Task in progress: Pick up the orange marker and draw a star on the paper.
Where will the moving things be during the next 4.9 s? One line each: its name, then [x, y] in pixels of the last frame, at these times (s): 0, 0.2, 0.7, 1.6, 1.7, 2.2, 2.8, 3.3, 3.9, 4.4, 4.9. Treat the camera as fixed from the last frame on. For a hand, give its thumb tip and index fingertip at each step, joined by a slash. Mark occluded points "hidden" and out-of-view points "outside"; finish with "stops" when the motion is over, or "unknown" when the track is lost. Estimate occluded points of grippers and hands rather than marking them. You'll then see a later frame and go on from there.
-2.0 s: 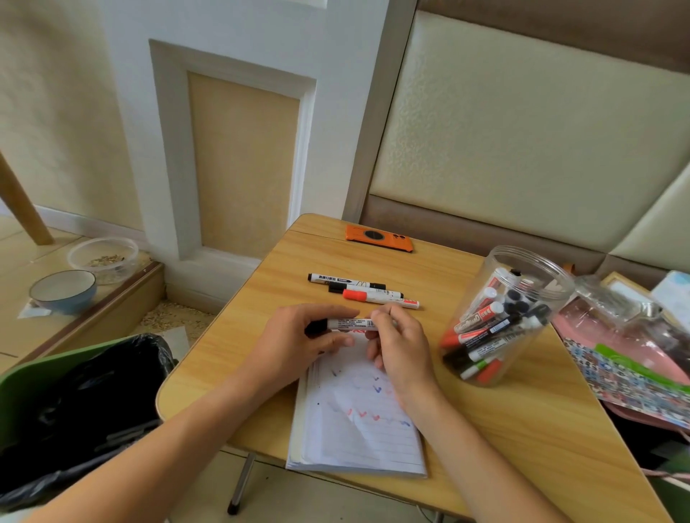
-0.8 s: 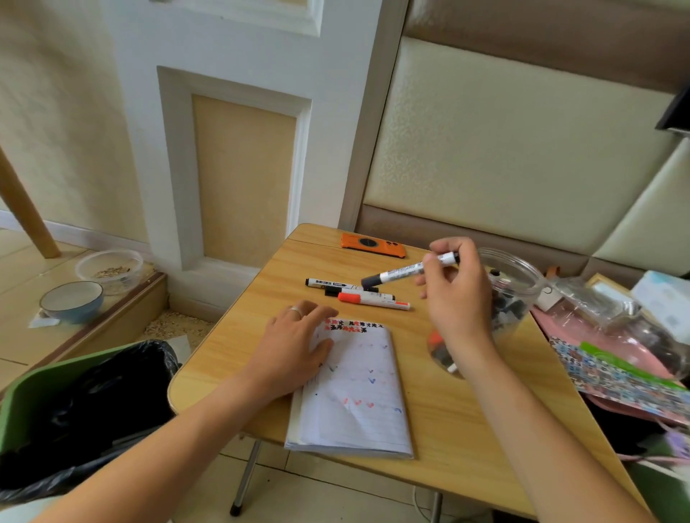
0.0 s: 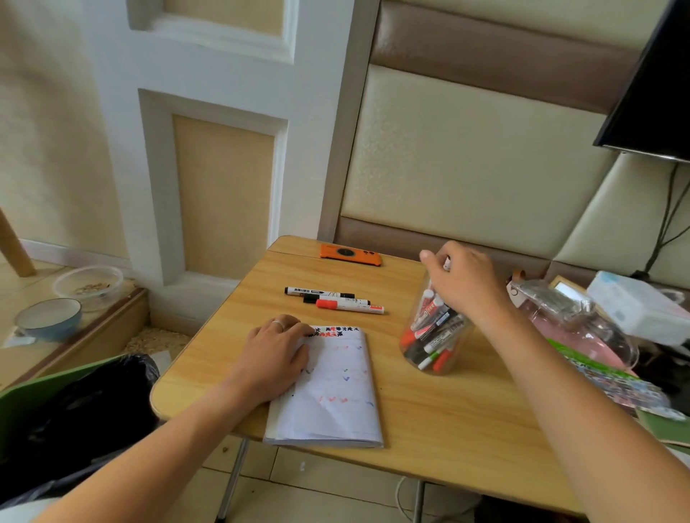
orange marker: [351, 307] [351, 307] [351, 307] [339, 314] [341, 315] [323, 325] [323, 331] [323, 336] [322, 340] [356, 320] [372, 319]
orange marker cap: [327, 304] [327, 304] [327, 304] [321, 313] [321, 316] [306, 329] hidden hidden [285, 315] [291, 317] [291, 317]
left hand: [305, 345]/[312, 330] [305, 345]/[313, 330] [302, 345]/[311, 330] [305, 342]/[313, 325] [305, 342]/[314, 325] [309, 333]/[310, 315] [305, 325]/[299, 345] [300, 321]/[297, 335] [299, 308]/[296, 300] [320, 346]/[300, 301] [330, 364]/[328, 340]
right hand: [427, 250]/[437, 266] [415, 269]/[437, 279] [367, 274]/[363, 279] [350, 313]/[344, 302] [348, 315]/[344, 308] [337, 325]/[325, 316] [308, 341]/[308, 334] [314, 338]/[324, 338] [319, 339]/[322, 334] [357, 309]/[345, 304] [349, 306]/[348, 312]

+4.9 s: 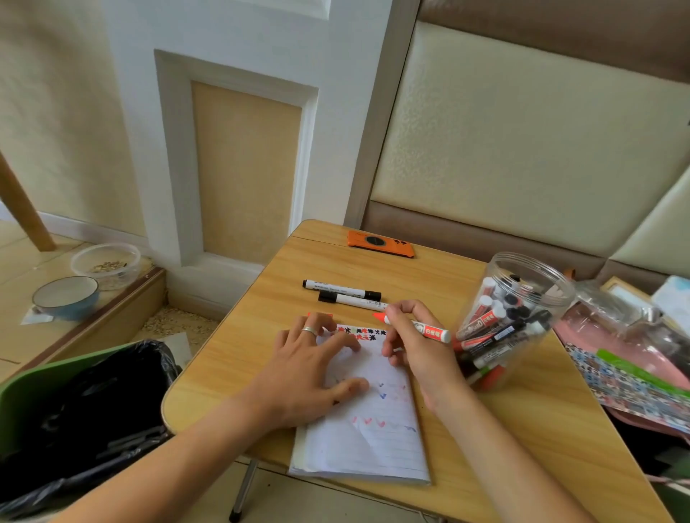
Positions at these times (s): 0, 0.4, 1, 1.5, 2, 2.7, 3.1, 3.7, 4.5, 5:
orange marker: [415, 327] [425, 318] [419, 323] [416, 322] [417, 321] [419, 319] [418, 320] [423, 320] [385, 320] [382, 321]
left hand: [366, 378]/[362, 348] [360, 379]/[381, 350] [368, 401]/[378, 350] [368, 402]/[376, 350] [368, 402]/[376, 350] [365, 399]/[378, 351] [366, 398]/[377, 349] [368, 398]/[378, 349] [311, 313]/[319, 292] [315, 312]/[324, 307]
right hand: [387, 309]/[386, 315] [391, 315]/[396, 324] [388, 326]/[393, 332] [386, 328]/[391, 333] [387, 325]/[391, 331] [387, 322]/[390, 333] [387, 324]/[390, 334] [392, 323]/[394, 334] [352, 318]/[358, 323] [345, 316]/[350, 315]

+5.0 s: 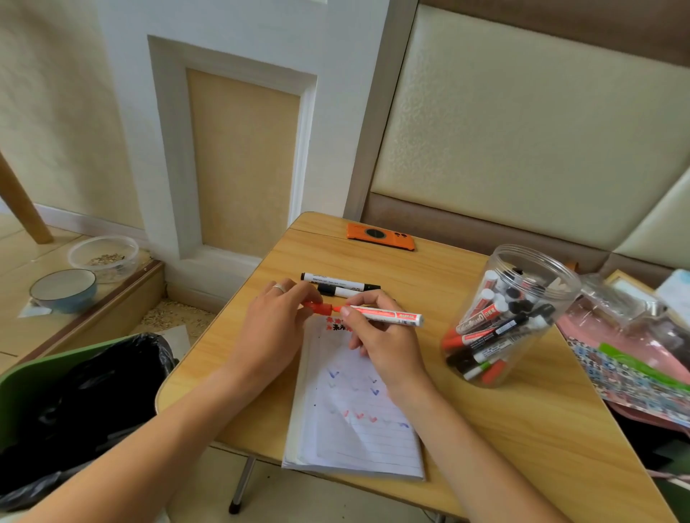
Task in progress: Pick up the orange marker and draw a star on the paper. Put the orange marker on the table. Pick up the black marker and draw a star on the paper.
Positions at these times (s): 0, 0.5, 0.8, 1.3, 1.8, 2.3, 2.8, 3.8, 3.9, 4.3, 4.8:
orange marker: [381, 315] [380, 312] [365, 313] [360, 315] [339, 328] [336, 327] [340, 334] [279, 303] [280, 303] [265, 324] [265, 324]
orange marker cap: [320, 308] [312, 320] [318, 318] [319, 323] [308, 327] [306, 328] [308, 339] [269, 343] [265, 344] [250, 345] [250, 345]
black-capped white marker: [347, 292] [347, 292] [347, 292] [347, 292] [347, 292] [347, 292] [347, 292] [347, 292] [347, 292] [341, 294] [354, 328]
left hand: [313, 305]/[322, 301] [330, 320]/[332, 317] [333, 324]/[337, 315] [344, 324]/[344, 316] [347, 337]/[352, 315] [341, 331]/[343, 323] [341, 335]/[338, 324] [274, 314]/[265, 313] [281, 305]/[266, 306] [347, 356]/[351, 355] [332, 322]/[329, 307]
right hand: [343, 310]/[348, 308] [380, 288]/[358, 306] [364, 295]/[362, 311] [368, 293]/[358, 302] [354, 308]/[349, 327] [349, 308]/[351, 332] [357, 307]/[352, 320] [376, 290]/[368, 287] [370, 287]/[363, 285] [353, 294]/[352, 289] [362, 337]/[366, 326]

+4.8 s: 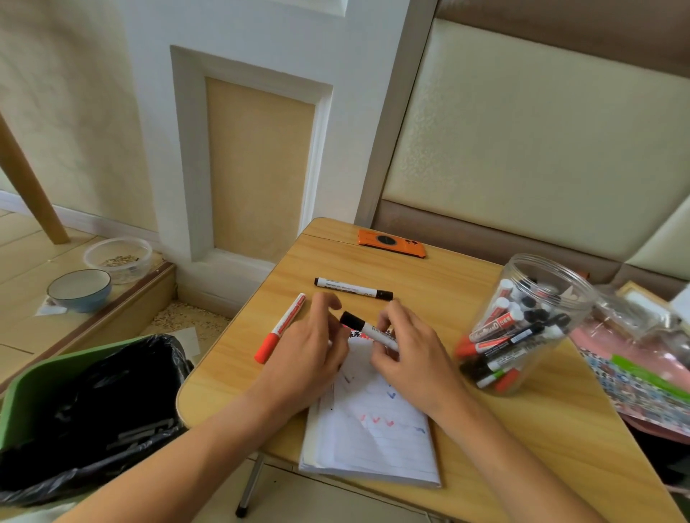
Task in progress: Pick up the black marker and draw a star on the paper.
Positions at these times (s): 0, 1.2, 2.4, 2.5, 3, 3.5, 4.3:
black-capped white marker: [373, 333] [373, 350] [436, 319] [433, 321] [429, 317] stops
left hand: [348, 327]/[346, 312] [353, 333]/[342, 350] [390, 380]/[406, 357] [392, 386]/[408, 357] [388, 386]/[403, 357] stops
right hand: [376, 342]/[381, 332] [355, 346]/[352, 339] [406, 311]/[405, 313] [400, 316]/[401, 318] [394, 325]/[405, 329] stops

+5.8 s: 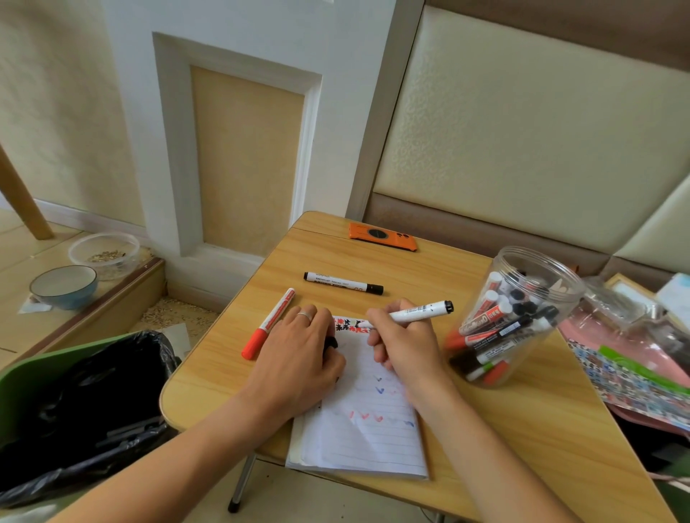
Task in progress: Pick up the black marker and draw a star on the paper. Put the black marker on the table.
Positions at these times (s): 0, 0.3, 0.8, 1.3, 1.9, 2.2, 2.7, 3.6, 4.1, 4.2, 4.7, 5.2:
black-capped white marker: [410, 315] [392, 320] [365, 322] [346, 339] [349, 340] [326, 312] [288, 299] [272, 313] stops
black whiteboard marker with bold lettering: [343, 283] [343, 283] [343, 283] [343, 283] [343, 283] [343, 283] [343, 283] [339, 281] [345, 282] [345, 290] [406, 307] [394, 322]
left hand: [333, 349]/[329, 342] [333, 343]/[336, 330] [338, 339]/[337, 332] [362, 344]/[353, 330] [352, 342]/[342, 341] [322, 323]/[313, 321] [279, 320]/[285, 301] [343, 350]/[341, 344] [336, 337]/[292, 285] [336, 339]/[292, 293] [336, 337]/[296, 296] [346, 337]/[350, 295]
right hand: [370, 314]/[379, 321] [352, 315]/[363, 327] [391, 294]/[381, 313] [365, 317]/[365, 322] [360, 318]/[362, 323] [372, 307]/[371, 301] [354, 317]/[347, 322] [359, 282]/[351, 273] [356, 292]/[354, 283] [355, 303]/[353, 294] [390, 312]/[393, 318] [405, 308]/[374, 315]

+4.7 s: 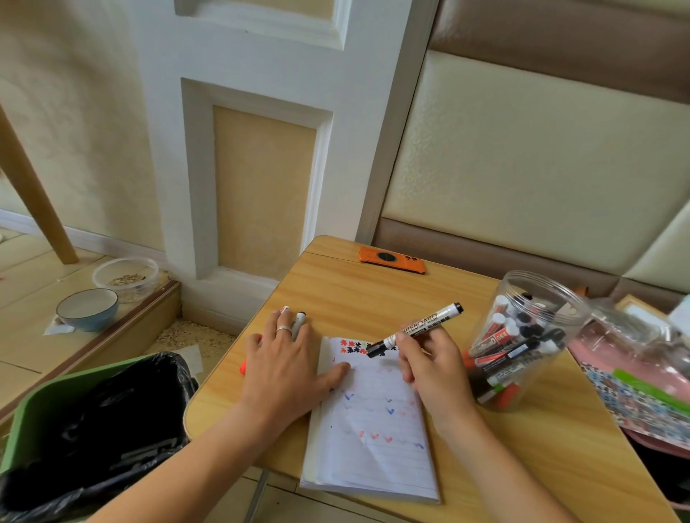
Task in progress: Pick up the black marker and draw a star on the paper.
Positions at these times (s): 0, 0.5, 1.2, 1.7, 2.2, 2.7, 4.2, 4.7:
black whiteboard marker with bold lettering: [416, 329] [403, 344] [371, 359] hidden hidden hidden [432, 332] [430, 332]
left hand: [349, 359]/[310, 318] [359, 358]/[362, 317] [358, 352]/[356, 358] [357, 346]/[344, 362] [348, 352]/[342, 365] [355, 339]/[347, 356] [387, 408]/[404, 379] [386, 412]/[405, 378]
right hand: [401, 334]/[403, 340] [415, 331]/[385, 337] [366, 363]/[364, 354] [359, 364]/[357, 360] [357, 366]/[356, 357] [358, 356]/[366, 348] [398, 329]/[405, 337] [397, 340]/[404, 345]

